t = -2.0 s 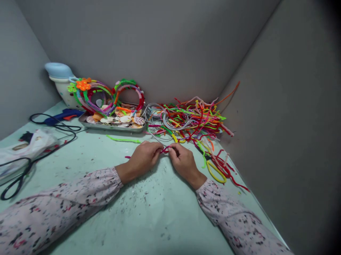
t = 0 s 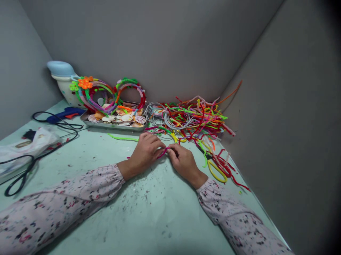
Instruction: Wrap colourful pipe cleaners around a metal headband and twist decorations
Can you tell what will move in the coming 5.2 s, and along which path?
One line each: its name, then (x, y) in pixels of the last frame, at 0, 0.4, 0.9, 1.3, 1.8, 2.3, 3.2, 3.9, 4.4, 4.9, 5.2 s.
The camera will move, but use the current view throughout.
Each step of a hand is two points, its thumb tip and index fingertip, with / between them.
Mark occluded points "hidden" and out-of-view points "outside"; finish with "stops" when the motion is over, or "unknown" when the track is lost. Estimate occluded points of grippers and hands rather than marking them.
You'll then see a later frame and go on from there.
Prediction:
magenta pipe cleaner: (161, 154) (161, 154) (161, 154) (162, 154) (161, 155) (161, 155) (163, 155) (164, 167) (152, 166) (145, 150) (144, 143)
left hand: (165, 149)/(164, 148) (165, 149)/(164, 149) (164, 150)/(163, 151) (164, 150)/(163, 151) (163, 150)/(163, 152) (164, 150)/(164, 151) (163, 151)/(165, 151) (169, 162)/(170, 163) (163, 148)/(165, 144) (164, 149)/(162, 151) (165, 148)/(162, 150)

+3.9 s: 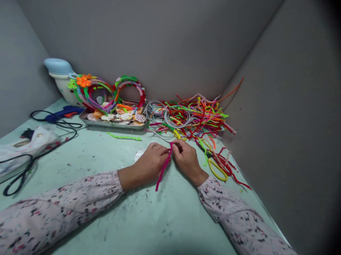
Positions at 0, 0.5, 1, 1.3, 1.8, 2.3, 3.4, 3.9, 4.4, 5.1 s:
magenta pipe cleaner: (164, 166) (152, 166) (145, 149) (144, 142) (145, 138) (148, 134) (152, 131) (151, 132) (151, 133) (152, 142)
left hand: (169, 162)/(170, 162) (163, 147)/(165, 143) (165, 148)/(162, 150) (165, 147)/(163, 149) (164, 147)/(161, 153) (164, 146)/(160, 154) (164, 147)/(167, 146) stops
right hand: (173, 145)/(171, 144) (169, 150)/(167, 148) (169, 151)/(165, 149) (168, 152)/(165, 150) (167, 152)/(164, 150) (167, 153)/(164, 151) (170, 149)/(167, 147) stops

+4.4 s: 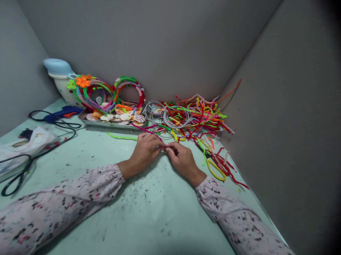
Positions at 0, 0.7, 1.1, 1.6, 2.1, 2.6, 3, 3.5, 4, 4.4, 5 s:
magenta pipe cleaner: (150, 133) (151, 142) (151, 145) (151, 147) (151, 147) (152, 148) (150, 147) (151, 146) (151, 147) stops
right hand: (168, 149)/(166, 147) (168, 149)/(166, 148) (168, 149)/(165, 148) (168, 150)/(165, 148) (168, 149)/(165, 148) (169, 149)/(166, 147) (169, 146)/(166, 143) (171, 143)/(168, 138) (169, 145)/(166, 145) stops

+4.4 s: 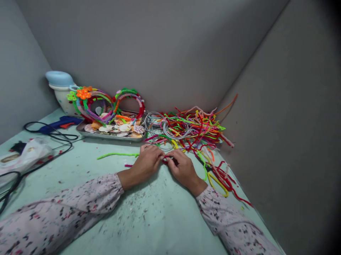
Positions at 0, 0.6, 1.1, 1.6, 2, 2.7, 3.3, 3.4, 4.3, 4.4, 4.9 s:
magenta pipe cleaner: (150, 161) (150, 164) (150, 164) (165, 160) (153, 155) (151, 165) (150, 177) (150, 177) (169, 143) (169, 145) (170, 139)
left hand: (163, 156)/(164, 159) (160, 157)/(162, 160) (160, 158)/(162, 161) (162, 158)/(164, 161) (174, 186)/(175, 186) (163, 155)/(165, 149) (166, 158)/(165, 157) (166, 159)/(164, 157) (165, 159)/(162, 158) stops
right hand: (169, 159)/(165, 157) (168, 160)/(164, 159) (167, 161)/(164, 160) (168, 160)/(165, 160) (176, 153)/(173, 152) (173, 156)/(170, 156) (170, 159)/(167, 159) stops

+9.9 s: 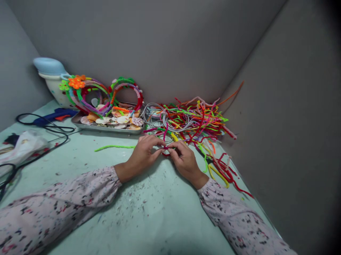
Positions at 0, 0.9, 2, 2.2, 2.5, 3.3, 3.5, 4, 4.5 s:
magenta pipe cleaner: (166, 132) (165, 135) (166, 138) (166, 138) (166, 140) (167, 142) stops

